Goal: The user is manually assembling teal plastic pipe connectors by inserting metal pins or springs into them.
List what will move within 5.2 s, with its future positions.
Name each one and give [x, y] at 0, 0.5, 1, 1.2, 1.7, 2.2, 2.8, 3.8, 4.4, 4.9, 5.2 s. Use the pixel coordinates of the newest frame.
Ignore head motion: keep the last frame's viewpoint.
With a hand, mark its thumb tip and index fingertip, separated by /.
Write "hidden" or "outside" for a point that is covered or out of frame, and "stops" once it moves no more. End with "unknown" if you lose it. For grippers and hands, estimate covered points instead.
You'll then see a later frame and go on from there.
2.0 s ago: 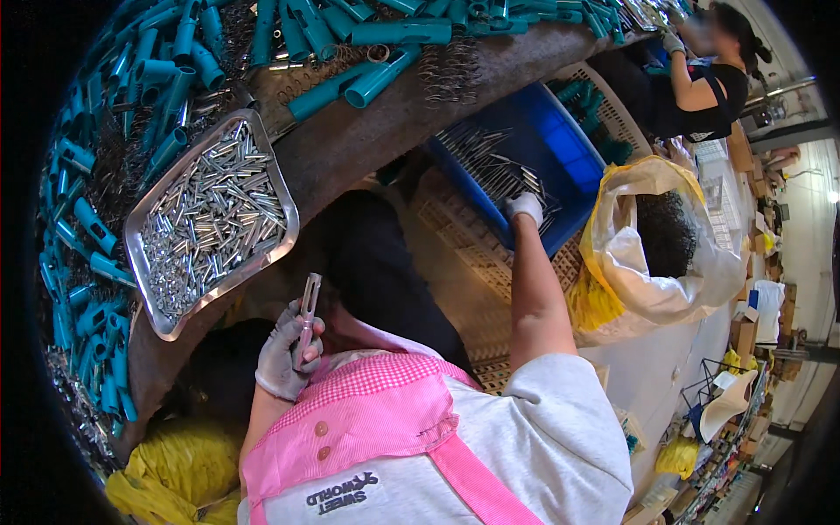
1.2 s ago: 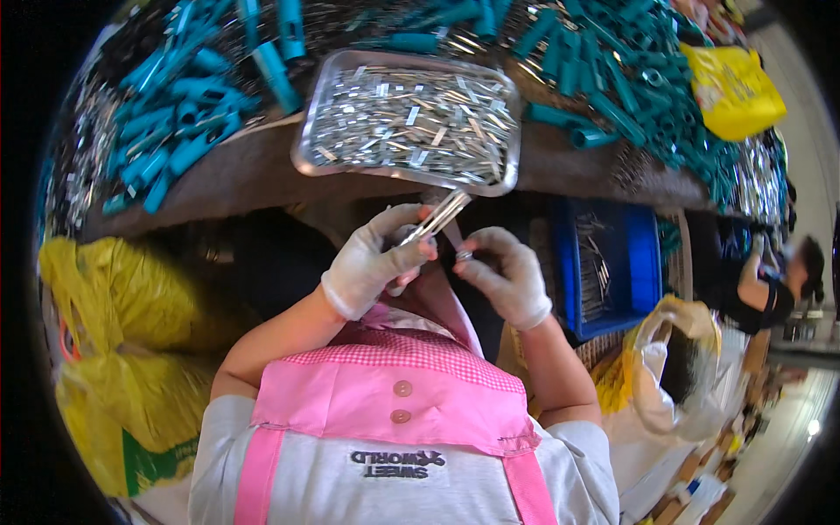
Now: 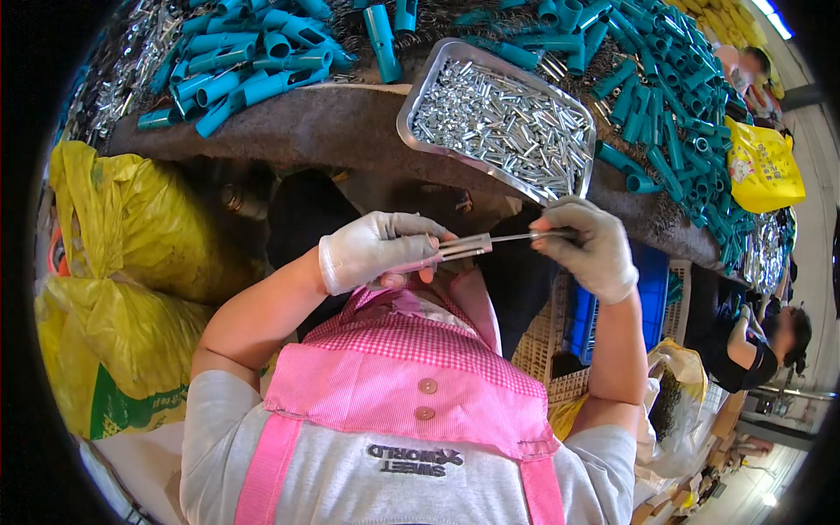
slotted steel tube: [453, 249] [443, 274] [444, 275] [448, 267] [409, 228] [423, 221] [432, 233] [422, 219] [417, 238] [406, 259] [389, 262]
thin steel rod with dark head: [532, 236] [500, 265] hidden hidden hidden hidden hidden hidden hidden hidden hidden
short metal insert: hidden hidden hidden hidden hidden [568, 143] [480, 212] [459, 186] [452, 219] hidden hidden
teal slotted plastic sleeve: [618, 159] [618, 159] [618, 159] [618, 159] [618, 159] [618, 159] [618, 159] [534, 150] [509, 196] [467, 231] [460, 253]
left hand: [436, 244]/[453, 242] [446, 268]/[465, 265] [442, 269]/[464, 264] [441, 268]/[463, 261] [406, 221]/[423, 202] [418, 206]/[442, 202] [421, 235]/[430, 225] [419, 208]/[429, 198] [411, 235]/[432, 224] [418, 241]/[438, 236] [414, 231]/[435, 248]
right hand: [538, 245]/[540, 228] [495, 280]/[500, 261] [497, 265]/[483, 252] [500, 252]/[484, 238] [598, 132]/[601, 124] [589, 133]/[596, 103] [487, 213]/[488, 188] [552, 160]/[522, 132] [524, 202]/[496, 186] [486, 255]/[460, 223] [497, 214]/[481, 232]

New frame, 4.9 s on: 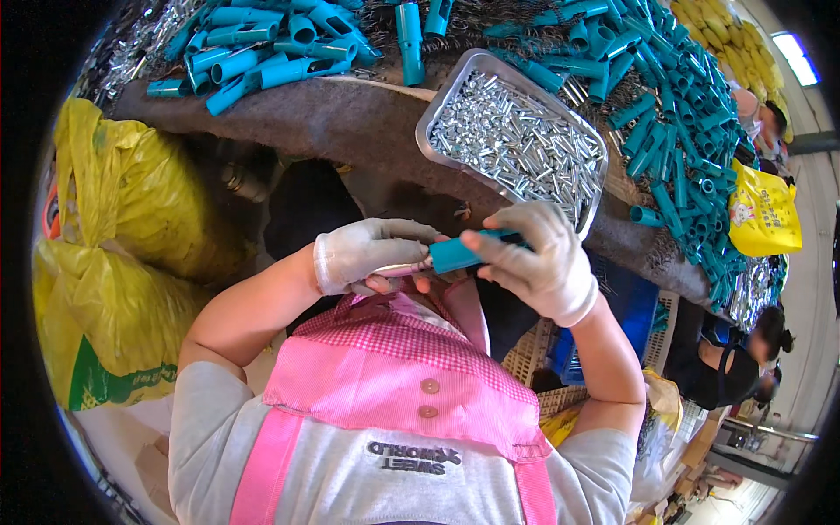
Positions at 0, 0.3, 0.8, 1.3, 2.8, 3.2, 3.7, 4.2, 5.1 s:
slotted steel tube: [407, 268] [390, 270] [373, 286] [375, 289] hidden [400, 261] [365, 257] [370, 267] [395, 256]
teal slotted plastic sleeve: [472, 249] [462, 270] [436, 278] [431, 274] [447, 222] [454, 206] [388, 170] [397, 184] [424, 166]
small steel pin: hidden hidden hidden hidden hidden hidden hidden [478, 119] [439, 168]
left hand: [422, 252]/[441, 249] [420, 243]/[437, 260] [439, 248]/[441, 259] [429, 263]/[445, 263] [426, 240]/[437, 219] [418, 275]/[417, 199] [370, 170]/[401, 181] [381, 175]/[406, 191] [406, 154]/[435, 166]
right hand: [489, 274]/[468, 242] [505, 237]/[486, 251] [477, 231]/[465, 250] [471, 250]/[460, 241] [443, 245]/[443, 207] [439, 225]/[449, 197] [479, 125]/[480, 116] [486, 123]/[486, 117] [439, 181]/[444, 167]

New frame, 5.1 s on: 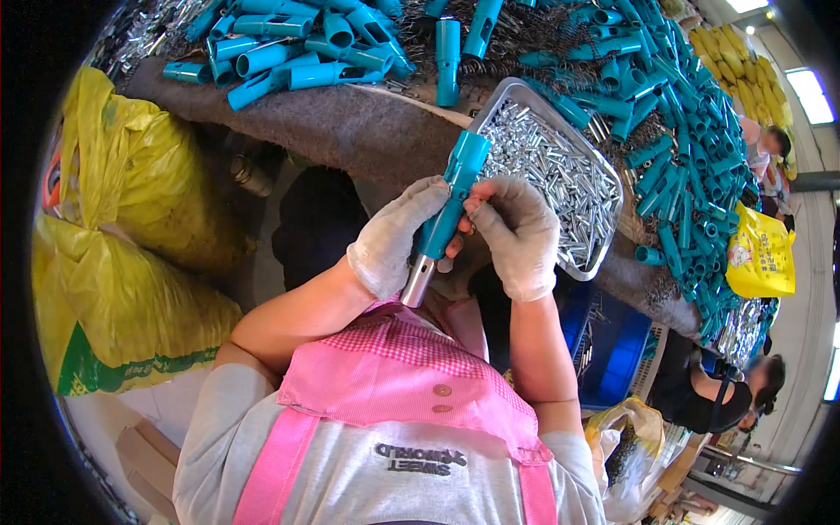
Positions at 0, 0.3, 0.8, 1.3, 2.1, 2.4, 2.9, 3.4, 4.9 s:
slotted steel tube: [417, 282] [424, 283] [407, 278] [391, 274] [392, 281] [395, 288] [374, 296] [373, 249] hidden
teal slotted plastic sleeve: [453, 194] [461, 200] [469, 193] [407, 185] [454, 187] [456, 196] [439, 199] [366, 155] [422, 183]
small steel pin: hidden hidden hidden [488, 152] [473, 202] hidden hidden hidden hidden
left hand: [439, 182]/[463, 195] [450, 193]/[463, 195] [458, 213]/[469, 199] [399, 175]/[418, 182] [439, 164]/[487, 192] [441, 175]/[489, 199] [424, 180]/[471, 209] [335, 163]/[381, 148] [410, 210]/[402, 174]
right hand: [467, 212]/[474, 199] [466, 212]/[474, 211] [473, 208]/[483, 214] [495, 157]/[498, 152] [471, 205]/[477, 202] [471, 200]/[482, 198] [459, 210]/[468, 205] [372, 259]/[383, 217] [524, 196]/[526, 149]

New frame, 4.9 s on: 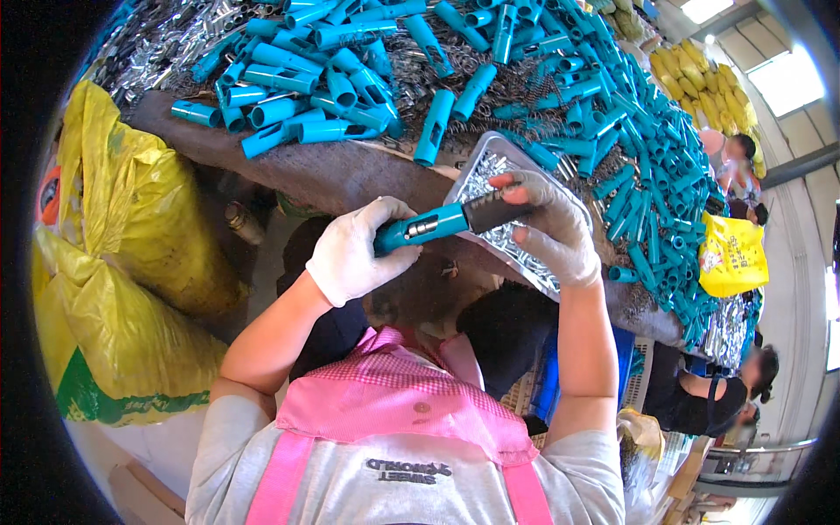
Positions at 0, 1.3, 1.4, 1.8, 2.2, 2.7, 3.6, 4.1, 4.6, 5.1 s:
slotted steel tube: hidden [472, 327] [471, 326] hidden hidden hidden hidden hidden [381, 248] [375, 251]
teal slotted plastic sleeve: [423, 228] [447, 285] [448, 283] [421, 235] [404, 221] [414, 230] [389, 228] [374, 213] [369, 183] [357, 189]
black grip sleeve: [496, 210] [488, 288] [489, 285] [426, 232] [408, 218] [418, 226] [395, 223] [374, 213] [368, 181] [356, 187]
coil spring: hidden hidden hidden [503, 94] [543, 89] [582, 124] [432, 191] [390, 179] hidden hidden
left hand: [413, 252]/[406, 221] [443, 304]/[460, 266] [442, 303]/[463, 263] [429, 260]/[415, 218] [421, 250]/[399, 211] [424, 252]/[410, 217] [403, 254]/[396, 208] [392, 233]/[383, 215] [391, 196]/[383, 179] [378, 201]/[370, 182]
right hand: [509, 235]/[509, 196] [488, 305]/[488, 269] [490, 299]/[489, 264] [497, 121]/[493, 110] [544, 101]/[547, 98] [592, 128]/[586, 123] [478, 174]/[472, 121] [588, 221]/[581, 210] [685, 205]/[704, 207] [617, 114]/[636, 115]

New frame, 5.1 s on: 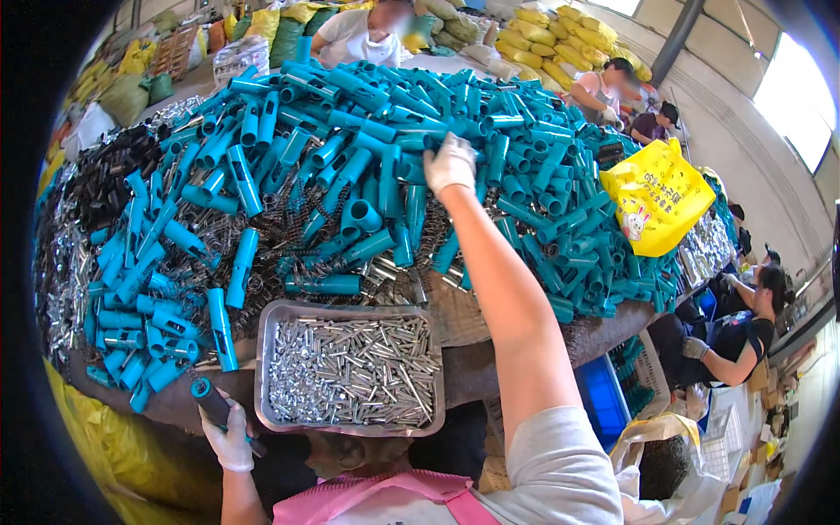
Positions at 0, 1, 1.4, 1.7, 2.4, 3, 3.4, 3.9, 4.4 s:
teal slotted plastic sleeve: [214, 406] [216, 409] [211, 396] [213, 391] [217, 389] [218, 403] [213, 406] [238, 417] [311, 507]
black grip sleeve: [213, 404] [215, 407] [209, 394] [210, 388] [215, 387] [216, 402] [212, 405] [239, 418] [325, 500]
teal pistol-grip handle: hidden hidden hidden hidden hidden hidden [525, 128] [414, 283] [365, 486]
left hand: [235, 406]/[221, 394] [235, 408]/[219, 394] [229, 396]/[218, 383] [230, 391]/[220, 379] [236, 391]/[223, 380] [239, 406]/[223, 392] [234, 407]/[220, 393] [259, 424]/[239, 398] [326, 521]/[323, 495]
right hand: [426, 152]/[451, 134] [435, 159]/[448, 132] [518, 232]/[530, 202] [555, 223]/[585, 218] [416, 157]/[409, 115] [569, 154]/[599, 159] [509, 140]/[528, 134] [418, 312]/[414, 291] [386, 506]/[370, 480]

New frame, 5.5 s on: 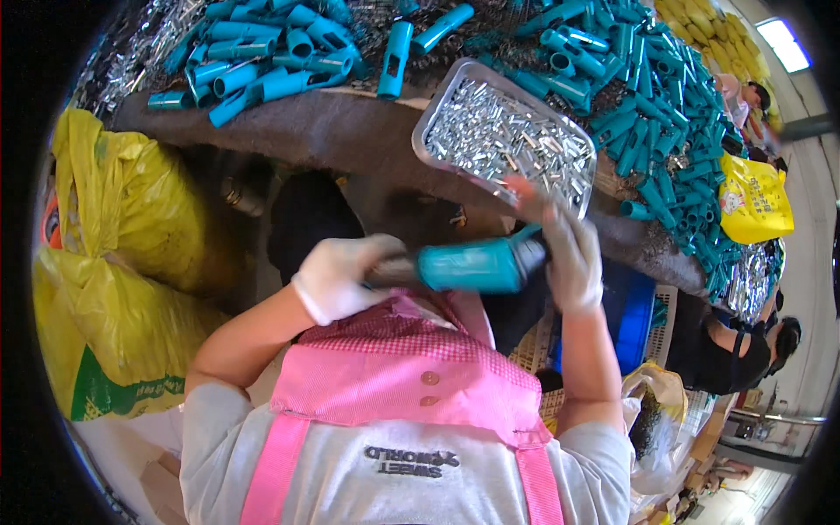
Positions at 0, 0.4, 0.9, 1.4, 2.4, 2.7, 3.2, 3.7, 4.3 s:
slotted steel tube: hidden hidden hidden [288, 143] [415, 123] [445, 195] [466, 227] [450, 255] [438, 250]
teal slotted plastic sleeve: [371, 274] [372, 257] [373, 232] [374, 200] [403, 180] [419, 239] [423, 241] [404, 261] [394, 252]
black grip sleeve: [392, 272] [404, 272] [393, 240] [428, 226] [395, 229] [397, 269] hidden hidden hidden
teal pistol-grip handle: [479, 265] [489, 278] [494, 233] [487, 275] [392, 270] [379, 295] [336, 248] [288, 247] [263, 233]
steel nozzle tip: hidden hidden hidden hidden hidden hidden [524, 216] [504, 251] [482, 253]
left hand: [390, 285]/[395, 245] [400, 292]/[407, 256] [394, 262]/[398, 224] [396, 178]/[417, 188] [385, 143]/[419, 149] [423, 210]/[444, 214] [439, 246]/[455, 234] [425, 277]/[434, 246] [405, 265]/[415, 236]
right hand: [547, 216]/[517, 193] [527, 278]/[490, 231] [556, 277]/[514, 225] [497, 238]/[459, 259] [607, 143]/[608, 142] [602, 144]/[603, 142] [529, 228]/[523, 207] [497, 260]/[483, 221] [476, 261]/[466, 236]

